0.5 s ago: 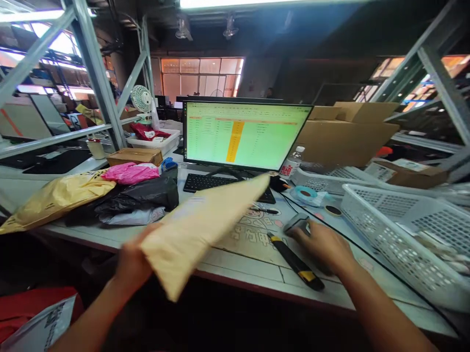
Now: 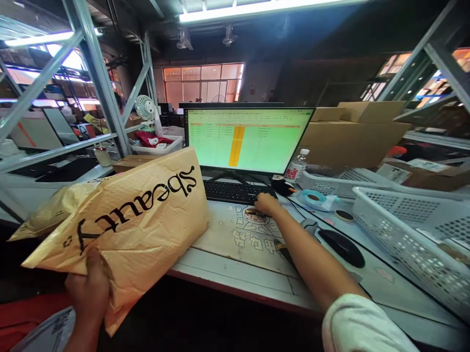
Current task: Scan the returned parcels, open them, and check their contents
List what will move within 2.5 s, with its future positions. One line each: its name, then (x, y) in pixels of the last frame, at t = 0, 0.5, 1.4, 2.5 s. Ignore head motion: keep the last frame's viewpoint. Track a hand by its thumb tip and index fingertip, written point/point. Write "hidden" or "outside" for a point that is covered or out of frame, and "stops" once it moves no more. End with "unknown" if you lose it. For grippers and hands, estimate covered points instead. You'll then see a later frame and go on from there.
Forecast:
yellow padded mailer with Sbeauty logo: (128, 230) (165, 246) (208, 251) (203, 240)
black and yellow utility knife: (285, 253) (285, 253) (212, 246) (299, 268)
left hand: (96, 249)/(93, 248) (126, 233)/(130, 238) (183, 225)/(184, 230) (199, 215)/(198, 219)
right hand: (251, 204)/(256, 202) (268, 228)/(268, 220) (212, 243)/(203, 230) (195, 238)/(197, 221)

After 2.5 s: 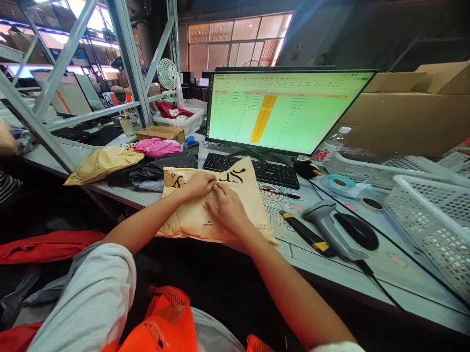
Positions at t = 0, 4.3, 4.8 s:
gray handheld barcode scanner: (330, 227) (328, 215) (310, 189)
right hand: (211, 200)/(213, 187) (315, 219)/(324, 222) (293, 205)/(302, 208)

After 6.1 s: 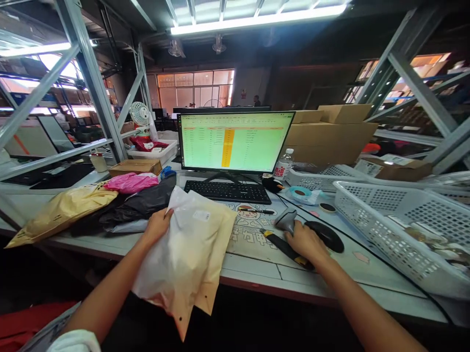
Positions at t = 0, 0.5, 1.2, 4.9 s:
gray handheld barcode scanner: (292, 228) (289, 221) (289, 221) (272, 215)
frosted white product pouch: (178, 256) (181, 260) (171, 266) hidden
frosted pouch with pale yellow contents: (214, 256) (214, 256) (212, 277) hidden
black plastic mailer: (143, 203) (143, 203) (143, 203) (210, 238)
left hand: (174, 208)/(174, 214) (175, 216)/(173, 214) (171, 227)/(172, 228) (233, 297)/(228, 240)
right hand: (287, 229)/(295, 225) (245, 202)/(245, 196) (202, 216)/(199, 187) (274, 222)/(281, 224)

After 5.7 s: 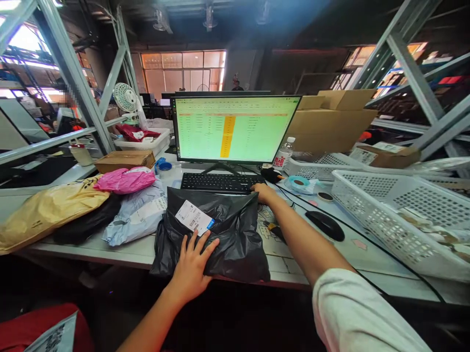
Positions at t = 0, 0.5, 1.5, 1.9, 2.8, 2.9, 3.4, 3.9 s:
black and yellow utility knife: (277, 232) (277, 232) (242, 240) (267, 208) (285, 243) stops
black plastic mailer: (213, 235) (212, 211) (206, 246) (203, 250) (188, 241) (188, 242) (186, 236) (181, 251)
left hand: (208, 271)/(219, 240) (172, 218)/(177, 213) (194, 221)/(195, 221) (191, 227)/(193, 231) (190, 218)/(190, 224) (189, 216)/(190, 223) (179, 206)/(180, 210) (137, 185)/(137, 183)
right hand: (247, 195)/(251, 192) (261, 208)/(258, 199) (241, 241)/(231, 229) (263, 216)/(263, 210) (191, 238)/(189, 226) (191, 236)/(189, 222) (187, 243)/(194, 249) (221, 341)/outside

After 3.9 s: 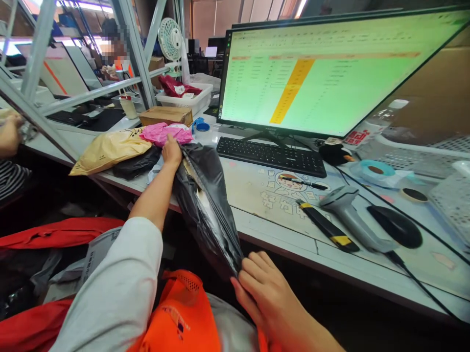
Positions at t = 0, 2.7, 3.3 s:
gray handheld barcode scanner: (352, 215) (356, 212) (345, 226)
left hand: (175, 141)/(175, 140) (247, 221)/(250, 194) (251, 231)/(246, 201)
right hand: (235, 276)/(243, 296) (342, 221)/(360, 213) (343, 246)/(342, 242)

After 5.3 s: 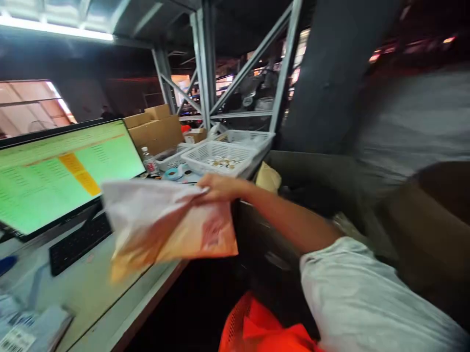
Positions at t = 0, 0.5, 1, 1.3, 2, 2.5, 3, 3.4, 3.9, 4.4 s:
gray handheld barcode scanner: hidden (191, 202) (191, 202) (184, 201) (172, 201) stops
light gray plastic postal mailer: (31, 328) outside outside outside (103, 304) (107, 307) (105, 302) (107, 303) (89, 308) (121, 284)

